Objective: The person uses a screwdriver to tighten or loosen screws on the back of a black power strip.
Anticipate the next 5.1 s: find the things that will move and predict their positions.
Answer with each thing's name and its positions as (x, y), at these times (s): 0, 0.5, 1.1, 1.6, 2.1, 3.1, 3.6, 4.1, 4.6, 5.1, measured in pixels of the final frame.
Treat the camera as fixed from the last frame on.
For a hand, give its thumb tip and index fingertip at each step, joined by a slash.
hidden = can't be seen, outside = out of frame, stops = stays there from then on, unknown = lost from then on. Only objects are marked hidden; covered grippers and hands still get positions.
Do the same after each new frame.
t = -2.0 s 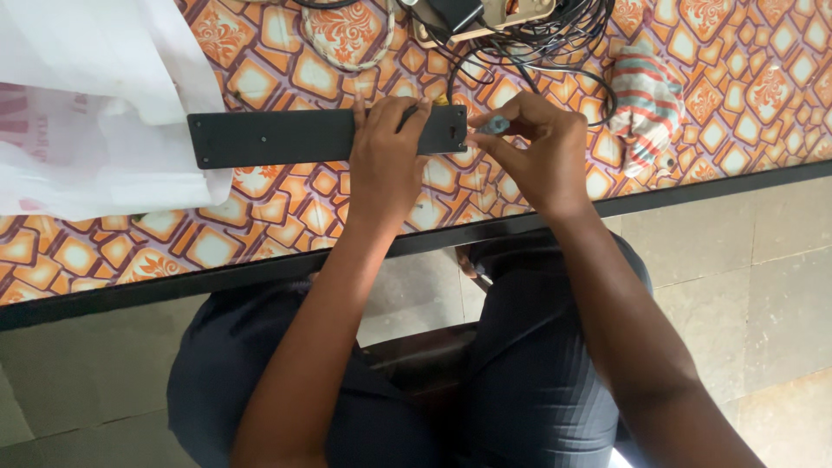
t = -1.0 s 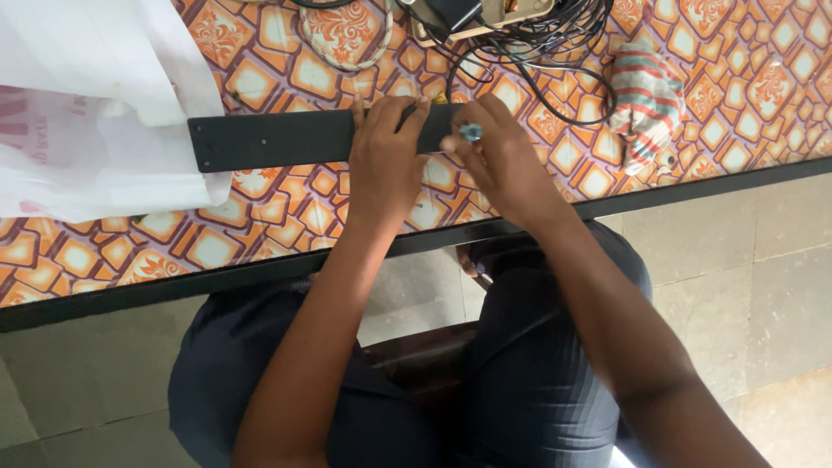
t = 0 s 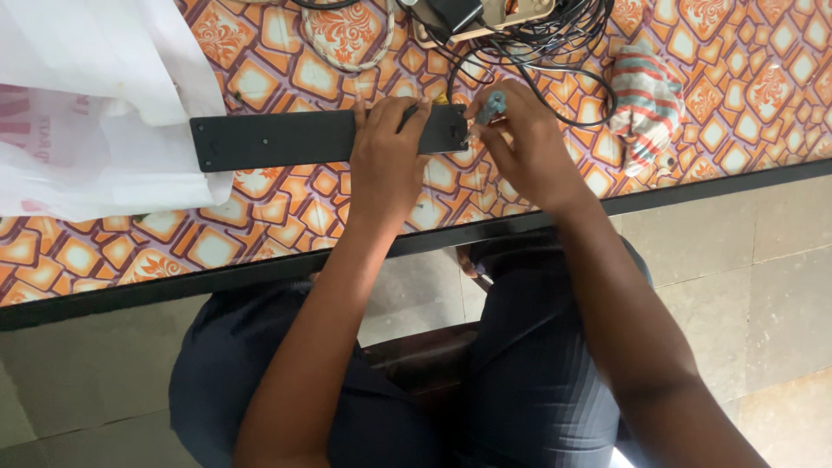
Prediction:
black power strip: (329, 137) (329, 137) (329, 137) (329, 137) (329, 137) (329, 137) (346, 146) (344, 147) (394, 153) (392, 143)
small blue screwdriver: (490, 109) (501, 102) (493, 111) (498, 114) (467, 144) (450, 143) (476, 75) (379, 112) (366, 126) (364, 127)
left hand: (429, 160)/(428, 102) (428, 159)/(429, 101) (430, 158)/(429, 102) (430, 160)/(430, 104) (432, 160)/(430, 102) (433, 156)/(433, 104) (430, 178)/(428, 104) (273, 171)/(257, 115) (339, 191)/(304, 125) (326, 178)/(313, 126)
right hand: (479, 125)/(476, 105) (484, 119)/(486, 115) (480, 129)/(479, 118) (484, 130)/(483, 118) (475, 149)/(475, 139) (465, 144)/(466, 139) (461, 82)/(466, 67) (369, 115)/(388, 123) (356, 124)/(364, 129) (352, 134)/(354, 128)

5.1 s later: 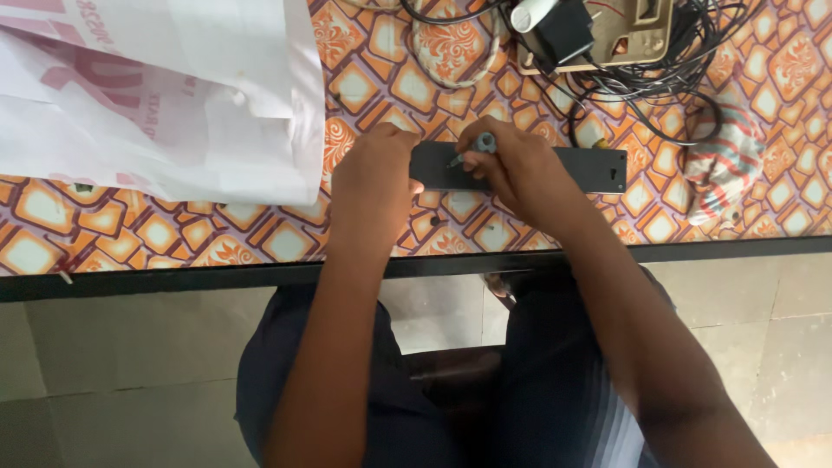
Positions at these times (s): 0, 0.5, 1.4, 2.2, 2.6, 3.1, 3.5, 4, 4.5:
black power strip: (497, 166) (497, 170) (521, 175) stops
left hand: (416, 188)/(416, 137) (409, 175)/(415, 152) (462, 176)/(469, 101) (470, 158)/(458, 140) (455, 153)/(472, 120) (466, 151)/(453, 144) (464, 161)/(470, 109) (462, 152)/(454, 136) (473, 147)/(474, 116)
right hand: (464, 153)/(465, 147) (462, 154)/(465, 116) (474, 166)/(459, 150) (462, 165)/(468, 140) (459, 158)/(462, 138) (463, 158)/(476, 141) (492, 153)/(464, 144) (483, 157)/(477, 134) (468, 149)/(468, 129)

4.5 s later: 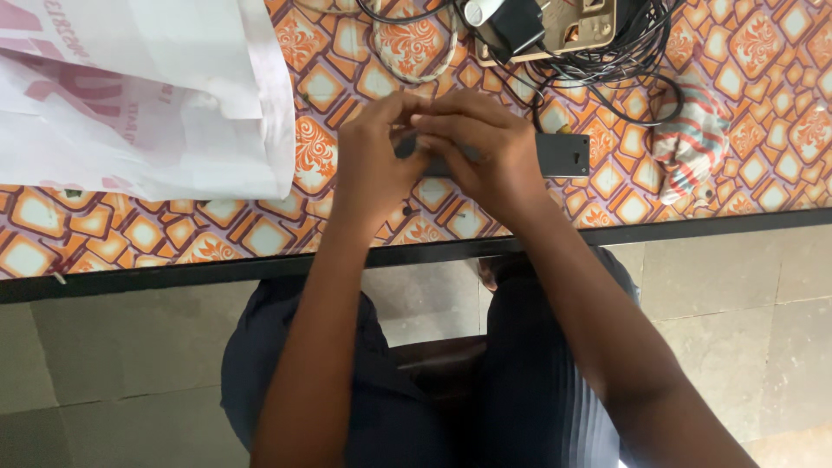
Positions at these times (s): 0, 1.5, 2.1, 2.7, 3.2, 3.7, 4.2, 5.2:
left hand: (430, 136)/(427, 106) (422, 141)/(421, 129) (425, 141)/(405, 133) (425, 141)/(414, 128) (428, 141)/(412, 121) (419, 141)/(420, 126) (430, 140)/(407, 121) (432, 148)/(420, 123)
right hand: (424, 138)/(419, 117) (435, 141)/(415, 136) (419, 141)/(426, 124) (443, 143)/(414, 121) (423, 135)/(423, 116) (429, 132)/(407, 118) (431, 135)/(417, 116) (421, 130)/(431, 119)

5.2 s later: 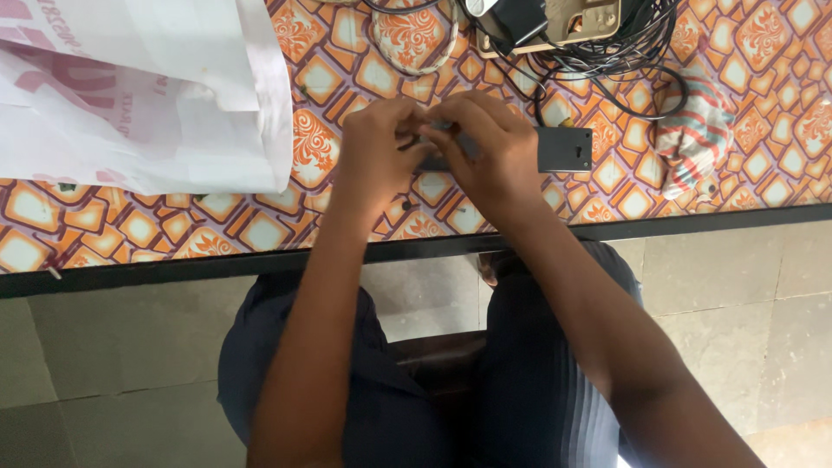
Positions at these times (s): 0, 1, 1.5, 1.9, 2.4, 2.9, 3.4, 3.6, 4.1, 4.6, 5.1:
small blue screwdriver: (434, 129) (437, 127) (398, 106) (366, 89) (368, 95) (365, 104) (390, 129) (389, 128) (387, 123) stops
left hand: (437, 144)/(425, 118) (434, 137)/(412, 131) (416, 126)/(413, 115) (381, 100)/(362, 87) (372, 113)/(355, 95) (369, 124)/(352, 106) (379, 143)/(371, 136) (377, 142)/(369, 136) (378, 138)/(366, 132) (372, 134)/(363, 131) (373, 131)/(362, 127)
right hand: (427, 126)/(437, 115) (428, 131)/(438, 112) (430, 134)/(403, 120) (427, 157)/(425, 147) (421, 142)/(425, 141) (422, 132)/(423, 129) (423, 134)/(421, 129) (423, 132)/(423, 127) (430, 143)/(428, 143) (447, 160)/(442, 152) (438, 153)/(438, 146)

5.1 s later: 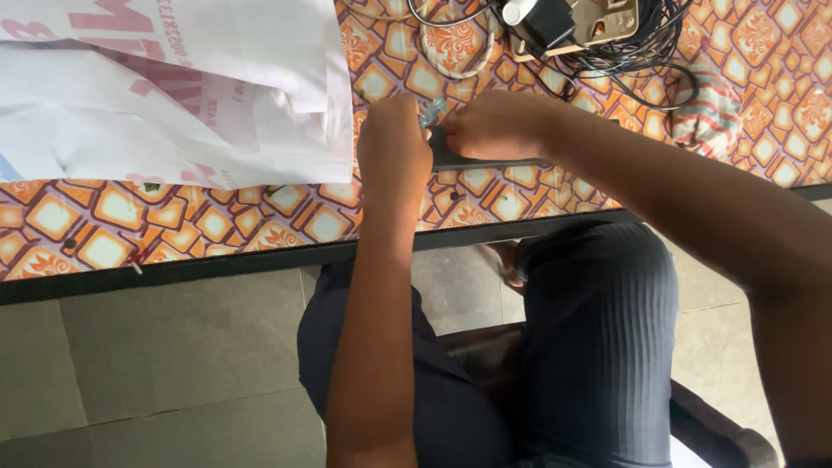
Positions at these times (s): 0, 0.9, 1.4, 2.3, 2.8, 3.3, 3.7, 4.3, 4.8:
small blue screwdriver: (430, 114) (467, 108) (484, 101) (484, 109) (475, 119) (482, 112) stops
left hand: (419, 124)/(410, 121) (469, 131)/(458, 119) (482, 126)/(469, 98) (442, 129)/(455, 113) (480, 136)/(475, 116) (477, 132)/(465, 125) (492, 133)/(476, 108) (483, 114)/(470, 111) (473, 122)/(461, 117)
right hand: (474, 144)/(473, 139) (489, 113)/(481, 89) (485, 96)/(494, 76) (476, 104)/(494, 84) (511, 115)/(478, 106) (478, 115)/(492, 92) (504, 109)/(490, 87) (477, 111)/(492, 91) (489, 119)/(471, 116)

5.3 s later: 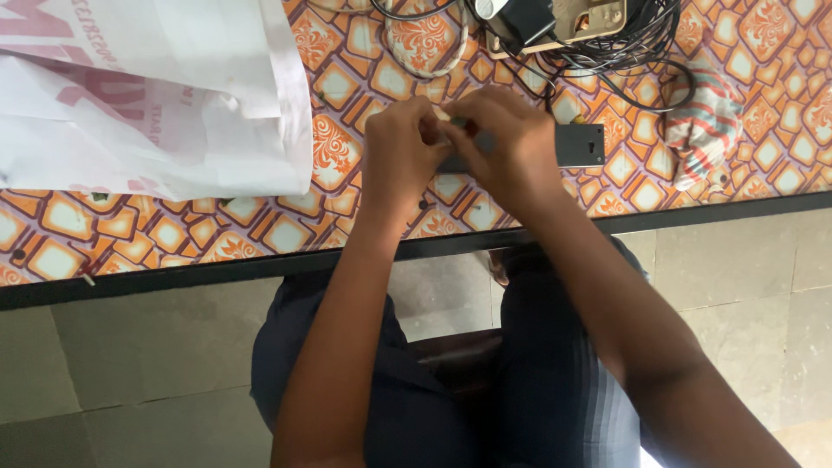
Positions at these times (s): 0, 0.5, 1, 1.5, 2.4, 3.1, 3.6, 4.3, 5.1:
small blue screwdriver: (451, 125) (425, 109) (398, 92) (398, 84) (401, 83) (407, 84) (406, 83) (411, 97) (444, 125)
left hand: (453, 132)/(431, 128) (445, 134)/(435, 135) (422, 106)/(390, 107) (412, 97)/(387, 93) (418, 93)/(389, 94) (416, 97)/(392, 91) (414, 96)/(393, 93) (417, 108)/(401, 92) (404, 152)/(410, 124)
right hand: (447, 126)/(452, 108) (451, 149)/(429, 146) (443, 150)/(442, 142) (432, 146)/(437, 143) (441, 140)/(445, 143) (441, 146)/(446, 142) (443, 144)/(450, 141) (441, 140)/(440, 137) (432, 127)/(450, 101)

